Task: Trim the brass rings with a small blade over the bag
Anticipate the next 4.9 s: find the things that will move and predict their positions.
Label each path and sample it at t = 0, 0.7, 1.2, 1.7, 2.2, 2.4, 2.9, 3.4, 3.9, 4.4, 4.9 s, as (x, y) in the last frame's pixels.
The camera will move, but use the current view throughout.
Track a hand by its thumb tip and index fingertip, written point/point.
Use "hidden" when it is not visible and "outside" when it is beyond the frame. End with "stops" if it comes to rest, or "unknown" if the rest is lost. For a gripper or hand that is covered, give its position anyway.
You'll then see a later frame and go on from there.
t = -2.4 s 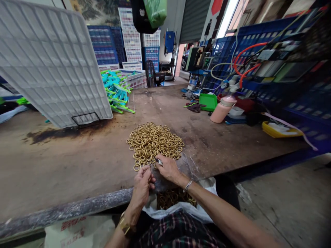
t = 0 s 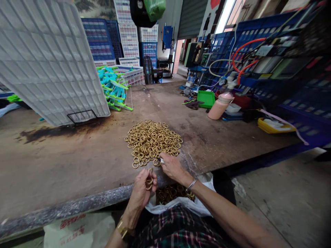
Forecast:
small blade with white wrapped handle: (161, 161) (157, 161) (158, 164) (160, 163) (161, 163) (158, 169) (156, 169) (164, 162) (158, 162) (156, 166) (160, 162)
left hand: (150, 168)/(151, 174) (149, 166)/(148, 168) (154, 169)/(153, 169) (155, 167)/(153, 172) (152, 166)/(151, 171) (152, 166)/(151, 172) (152, 167)/(151, 174) (152, 174)/(151, 180) (143, 170)/(144, 168) (149, 165)/(150, 166) (153, 165)/(154, 167)
right hand: (163, 162)/(160, 159) (159, 165)/(156, 160) (153, 164)/(155, 167) (156, 164)/(157, 168) (157, 163)/(156, 167) (158, 170)/(156, 171) (160, 171)/(156, 169) (167, 165)/(164, 163) (161, 163)/(159, 161) (158, 168)/(154, 164) (155, 164)/(156, 168)

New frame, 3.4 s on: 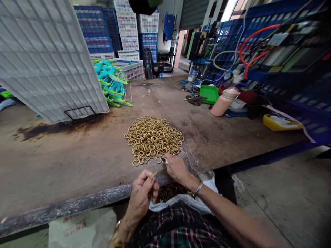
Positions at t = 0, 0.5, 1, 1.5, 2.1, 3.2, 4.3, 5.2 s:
small blade with white wrapped handle: (165, 161) (159, 161) (156, 164) (160, 161) (161, 158) (160, 163) (164, 160) (162, 164)
brass ring: hidden hidden hidden hidden (154, 165) (153, 165) (145, 172) hidden
left hand: (152, 174)/(151, 180) (143, 170)/(144, 168) (149, 164)/(150, 165) (153, 165)/(154, 166) (154, 165)/(155, 169) (152, 167)/(151, 171) (147, 168)/(148, 168) (155, 168)/(156, 170)
right hand: (168, 163)/(165, 161) (161, 161)/(160, 159) (159, 167)/(154, 162) (156, 163)/(156, 167) (156, 162)/(157, 167) (158, 165)/(153, 166) (165, 163)/(164, 157) (156, 164)/(159, 168)

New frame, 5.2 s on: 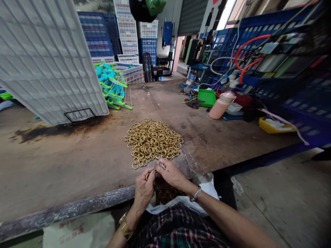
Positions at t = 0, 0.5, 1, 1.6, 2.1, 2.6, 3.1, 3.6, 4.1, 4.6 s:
small blade with white wrapped handle: (162, 166) (163, 168) (158, 173) (166, 163) (158, 162) (170, 160) (178, 180) (173, 176) (170, 174) (163, 180)
brass ring: (155, 169) (156, 169) (154, 173) (172, 189) hidden hidden hidden hidden hidden hidden
brass ring: hidden hidden hidden hidden hidden hidden (168, 187) (166, 182) (164, 178) (162, 183)
left hand: (155, 170)/(156, 172) (155, 169)/(154, 173) (154, 171)/(154, 176) (170, 188)/(168, 195) (165, 190)/(164, 190) unknown
right hand: (156, 166)/(159, 170) (159, 168)/(158, 171) (160, 174)/(158, 172) (169, 165)/(165, 162) (162, 162)/(159, 160) (165, 159)/(164, 162) (170, 185)/(172, 187) (166, 178)/(169, 184) (166, 175)/(163, 179) (167, 181)/(162, 178)

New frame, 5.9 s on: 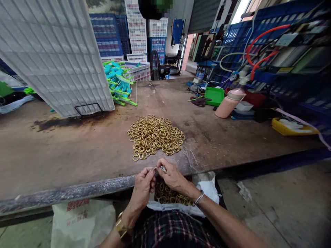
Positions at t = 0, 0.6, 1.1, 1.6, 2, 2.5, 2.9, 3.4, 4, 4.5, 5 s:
small blade with white wrapped handle: (163, 169) (164, 166) (160, 172) (159, 173) (157, 157) (156, 154) (162, 162) (159, 161) (157, 166) (158, 159) (152, 154)
brass ring: (156, 169) (157, 170) (156, 172) (155, 173) (151, 175) hidden hidden hidden hidden hidden hidden
left hand: (155, 169)/(154, 172) (157, 171)/(156, 177) (154, 171)/(154, 177) (154, 172)/(154, 180) (150, 170)/(151, 177) (145, 166)/(144, 169) (149, 163)/(150, 167) (152, 164)/(152, 169) (151, 164)/(151, 168) (153, 166)/(152, 174) (144, 165)/(143, 164)
right hand: (158, 168)/(158, 169) (157, 167)/(158, 170) (160, 175)/(157, 175) (161, 176)/(156, 174) (158, 159)/(158, 156) (156, 155)/(155, 155) (155, 163)/(155, 168) (153, 164)/(155, 167) (158, 168)/(154, 167) (162, 162)/(159, 160) (154, 156)/(153, 153)

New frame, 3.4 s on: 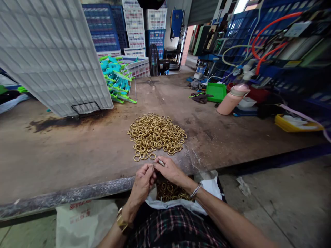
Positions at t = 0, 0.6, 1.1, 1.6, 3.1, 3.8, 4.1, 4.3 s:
small blade with white wrapped handle: (161, 162) (159, 166) (160, 159) (153, 154) (160, 162) (157, 169) (156, 167) (159, 156)
brass ring: (153, 156) (153, 156) (153, 156) hidden (153, 166) (152, 169) (152, 170) (165, 186)
left hand: (154, 165)/(154, 170) (153, 165)/(153, 169) (155, 167)/(154, 175) (145, 167)/(145, 165) (153, 166)/(153, 169) (152, 167)/(151, 171) (152, 170)/(152, 176) (165, 184)/(164, 189)
right hand: (155, 164)/(156, 167) (160, 168)/(156, 167) (164, 162)/(161, 160) (156, 155)/(154, 153) (154, 162)/(157, 168) (159, 171)/(156, 169) (161, 168)/(159, 166) (162, 159)/(159, 157)

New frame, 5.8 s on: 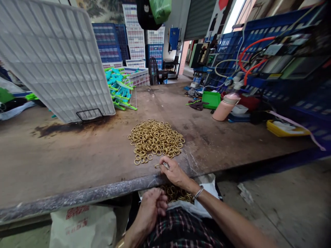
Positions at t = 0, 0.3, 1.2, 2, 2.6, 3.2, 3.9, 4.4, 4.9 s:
small blade with white wrapped handle: (166, 165) (167, 172) (168, 171) (161, 180) (154, 163) (153, 158) (158, 168) (160, 167) (156, 174)
brass ring: (158, 165) (158, 173) (159, 177) (157, 179) (155, 178) (146, 185) hidden hidden hidden
brass ring: (150, 157) (150, 157) (150, 157) (150, 157) (150, 157) (151, 164) (151, 173) stops
left hand: (162, 186)/(163, 191) (155, 175)/(155, 174) (159, 179)/(160, 183) (156, 179)/(157, 184) (154, 181)/(156, 186) (146, 174)/(147, 176) (151, 172)/(152, 179) stops
right hand: (162, 166)/(160, 166) (160, 173)/(161, 174) (161, 172)/(162, 176) (164, 183)/(158, 180) (158, 165)/(156, 161) (154, 160)/(153, 157) (152, 170)/(155, 172) (154, 169)/(154, 171) (157, 178)/(154, 177)

